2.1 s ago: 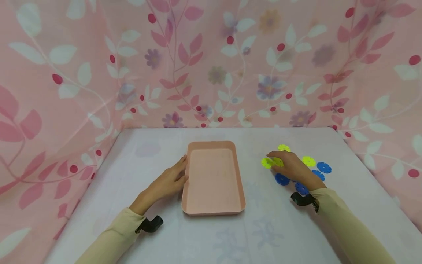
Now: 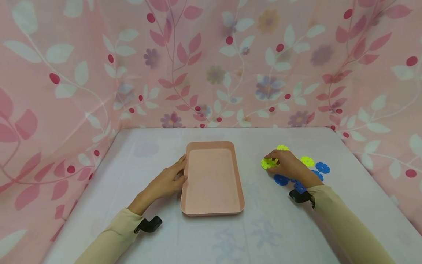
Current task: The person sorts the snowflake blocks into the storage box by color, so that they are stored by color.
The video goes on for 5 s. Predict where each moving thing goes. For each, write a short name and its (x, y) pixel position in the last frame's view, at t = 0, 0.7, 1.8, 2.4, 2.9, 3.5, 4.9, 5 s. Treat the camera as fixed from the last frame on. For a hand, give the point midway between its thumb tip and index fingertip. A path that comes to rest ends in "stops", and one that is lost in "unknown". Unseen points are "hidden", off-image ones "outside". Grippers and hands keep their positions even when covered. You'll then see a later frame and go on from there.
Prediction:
yellow snowflake block: (268, 163) (265, 157) (249, 147) (233, 146) (222, 147) (213, 149) (204, 156) (204, 157)
pink storage tray: (212, 177) (212, 177) (212, 177) (212, 177) (212, 177) (218, 182) (222, 184) (222, 184)
left hand: (185, 167) (185, 169) (187, 169) (187, 170) (188, 170) (190, 170) (193, 173) (193, 173)
right hand: (266, 165) (262, 160) (247, 150) (232, 149) (220, 149) (211, 150) (202, 160) (202, 161)

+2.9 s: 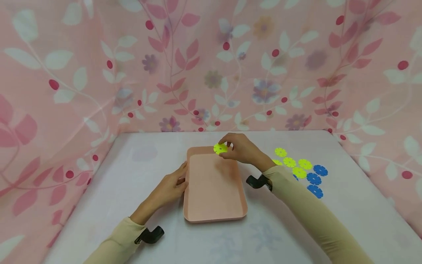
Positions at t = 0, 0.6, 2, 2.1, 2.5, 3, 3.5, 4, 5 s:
yellow snowflake block: (220, 149) (211, 151) (202, 159) (202, 160) stops
right hand: (218, 151) (209, 153) (201, 163) (200, 164) (197, 165) (202, 164) (211, 158) (234, 150) (274, 147)

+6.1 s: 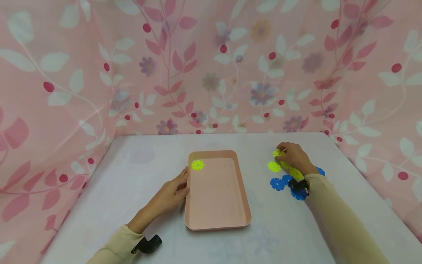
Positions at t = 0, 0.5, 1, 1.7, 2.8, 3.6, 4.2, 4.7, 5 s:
yellow snowflake block: (279, 154) (278, 154) (277, 152) (274, 149) (257, 146) (243, 146) (234, 147) (227, 151) (223, 154)
right hand: (275, 155) (275, 157) (275, 154) (272, 151) (256, 148) (241, 149) (232, 150) (225, 154) (220, 156)

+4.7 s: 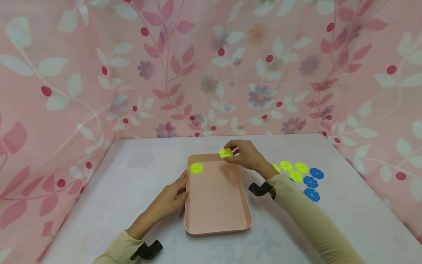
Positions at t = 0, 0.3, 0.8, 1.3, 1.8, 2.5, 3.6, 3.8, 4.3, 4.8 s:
yellow snowflake block: (226, 153) (221, 156) (216, 160) (212, 163) (210, 165) (210, 167) stops
right hand: (223, 156) (219, 158) (214, 163) (210, 165) (208, 167) (208, 170) (217, 160) (223, 157) (241, 152) (256, 153)

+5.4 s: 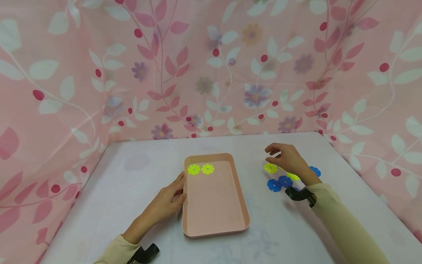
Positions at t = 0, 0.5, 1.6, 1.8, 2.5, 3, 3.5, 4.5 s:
yellow snowflake block: (271, 168) (271, 168) (271, 167) (272, 167) (271, 165) (268, 162) (262, 160) (248, 156)
right hand: (265, 157) (270, 163) (269, 169) (270, 168) (270, 167) (266, 166) (261, 163) (247, 159)

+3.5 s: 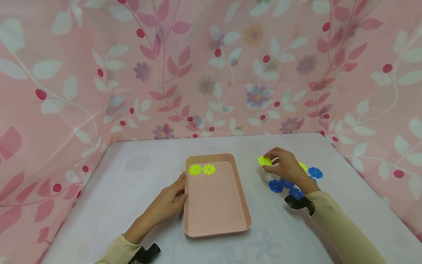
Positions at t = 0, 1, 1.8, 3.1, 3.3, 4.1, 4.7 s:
yellow snowflake block: (264, 161) (250, 156) (239, 155) (225, 161) (225, 163) (224, 168) (224, 169)
right hand: (263, 164) (248, 160) (237, 159) (223, 164) stops

